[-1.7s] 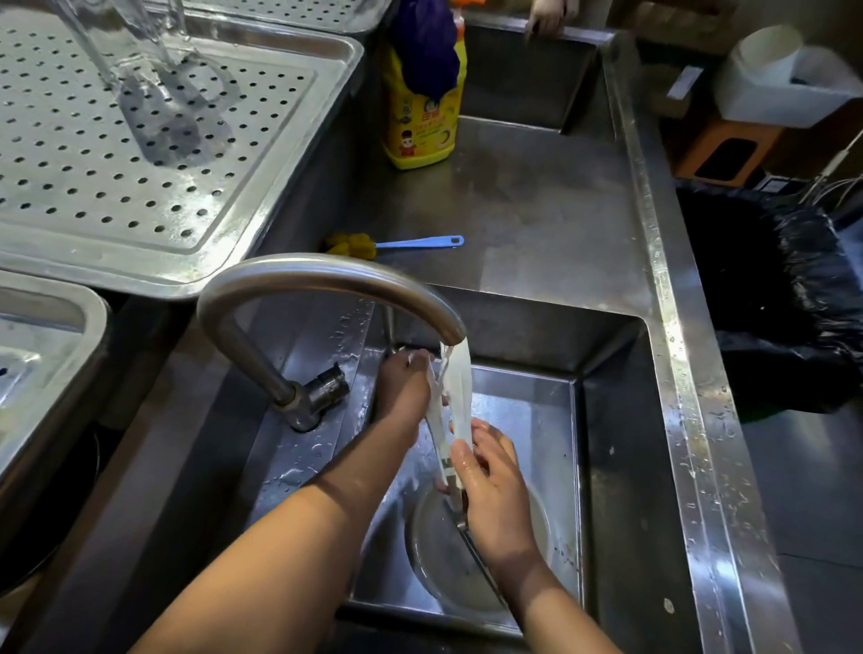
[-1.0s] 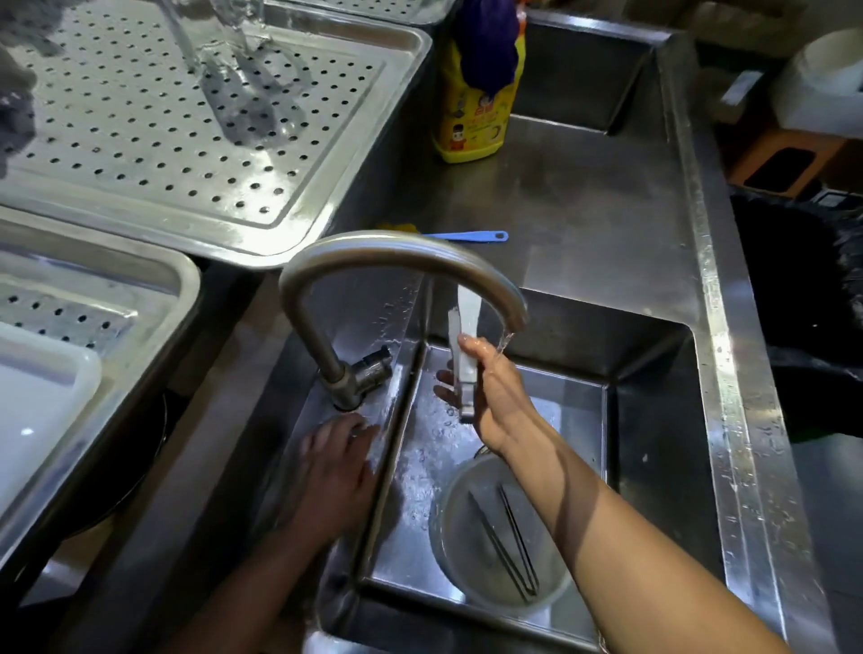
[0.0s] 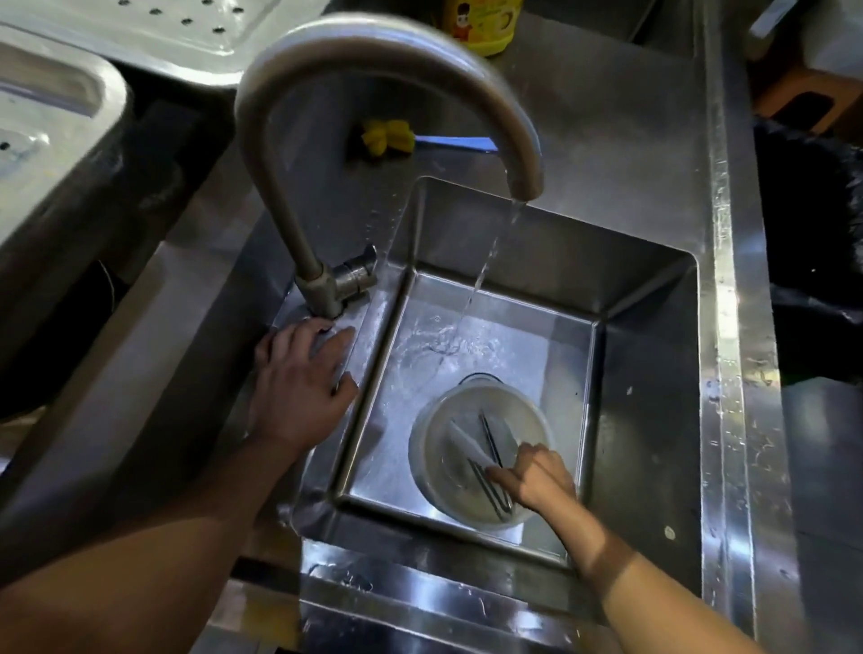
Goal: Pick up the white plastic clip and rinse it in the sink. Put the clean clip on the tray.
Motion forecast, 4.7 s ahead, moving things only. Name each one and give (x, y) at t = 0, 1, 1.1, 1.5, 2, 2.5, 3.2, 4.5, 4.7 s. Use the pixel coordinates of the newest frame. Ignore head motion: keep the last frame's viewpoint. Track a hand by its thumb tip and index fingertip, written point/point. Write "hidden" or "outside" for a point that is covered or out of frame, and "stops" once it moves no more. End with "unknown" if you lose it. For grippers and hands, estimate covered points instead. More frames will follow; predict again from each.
white plastic tongs: (491, 448) (469, 457) (469, 457) (469, 457) (469, 457) (469, 457) (486, 454) (548, 418) (550, 418)
metal tongs: (487, 488) (487, 488) (487, 488) (487, 488) (487, 488) (487, 488) (487, 488) (467, 447) (468, 446)
left hand: (343, 378)/(346, 333) (341, 377)/(345, 333) (341, 377)/(345, 333) (343, 382)/(347, 334) (343, 381)/(346, 334) (344, 382)/(348, 334) (342, 375)/(345, 331) (504, 461)/(494, 473) (488, 468)/(489, 469)
right hand: (484, 465)/(517, 465) (458, 397)/(467, 381) (447, 380)/(453, 365) (382, 258)/(387, 261) (372, 261)/(369, 271) (376, 271)/(373, 264) (508, 461)/(519, 470) (570, 437)/(567, 438) (569, 437)/(567, 440)

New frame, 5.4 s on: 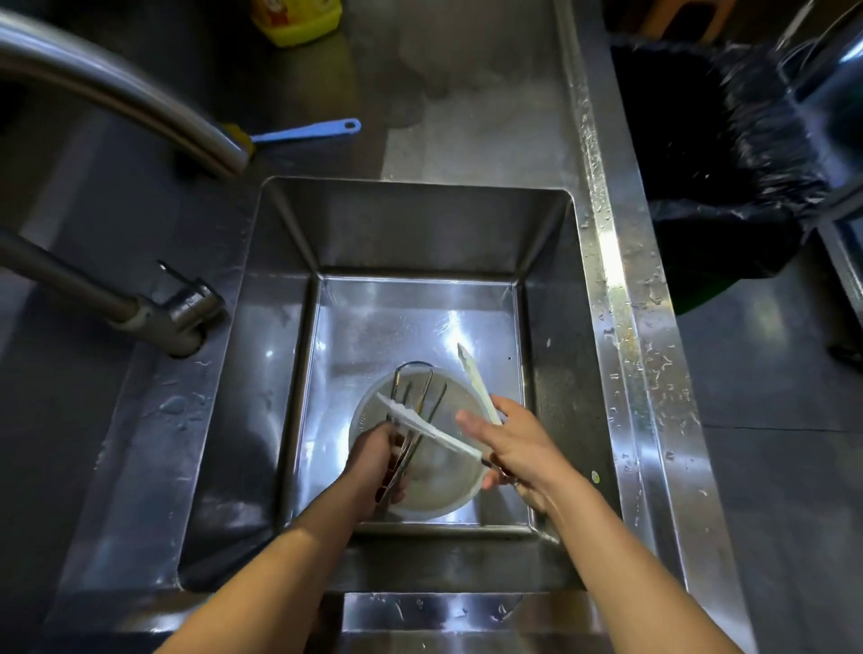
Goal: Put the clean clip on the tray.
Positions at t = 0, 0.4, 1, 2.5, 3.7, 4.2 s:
white plastic tongs: (458, 418) (453, 394) (437, 410) hidden outside outside
metal tongs: (395, 442) (362, 427) (248, 421) hidden hidden hidden
metal tongs: (415, 442) (390, 431) (304, 430) hidden hidden hidden
left hand: (395, 426)/(405, 453) (398, 472)/(379, 453) (266, 502)/(264, 452) unknown
right hand: (452, 415)/(462, 413) (448, 455)/(464, 428) (406, 498)/(453, 447) unknown

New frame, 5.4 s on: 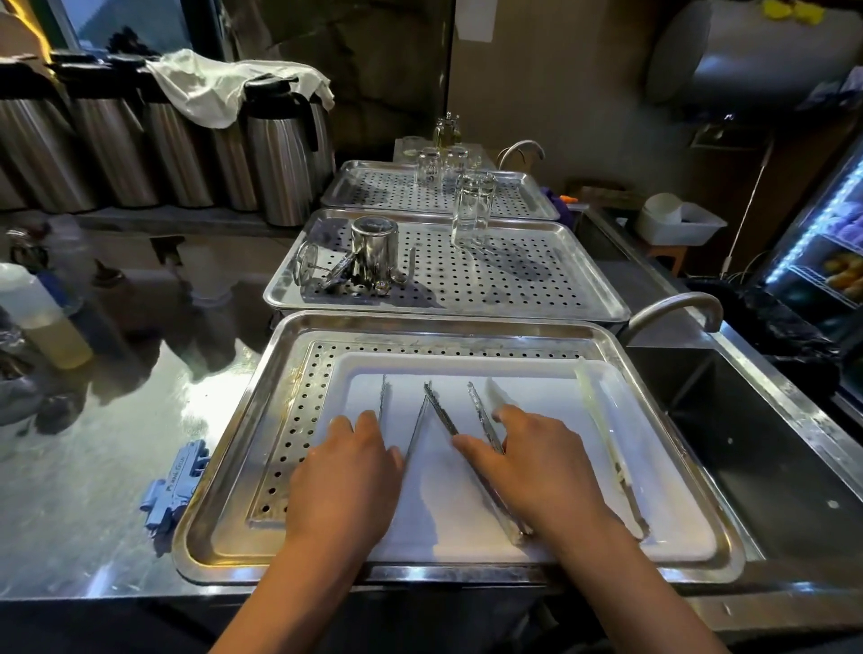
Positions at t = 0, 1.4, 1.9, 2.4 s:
white plastic tongs: (593, 452) (593, 452) (572, 441) (566, 436)
left hand: (403, 442)/(372, 423) (414, 450)/(369, 419) (395, 498)/(378, 444) (403, 507)/(384, 448)
right hand: (451, 438)/(491, 424) (442, 446)/(495, 422) (566, 464)/(610, 420) (546, 466)/(594, 424)

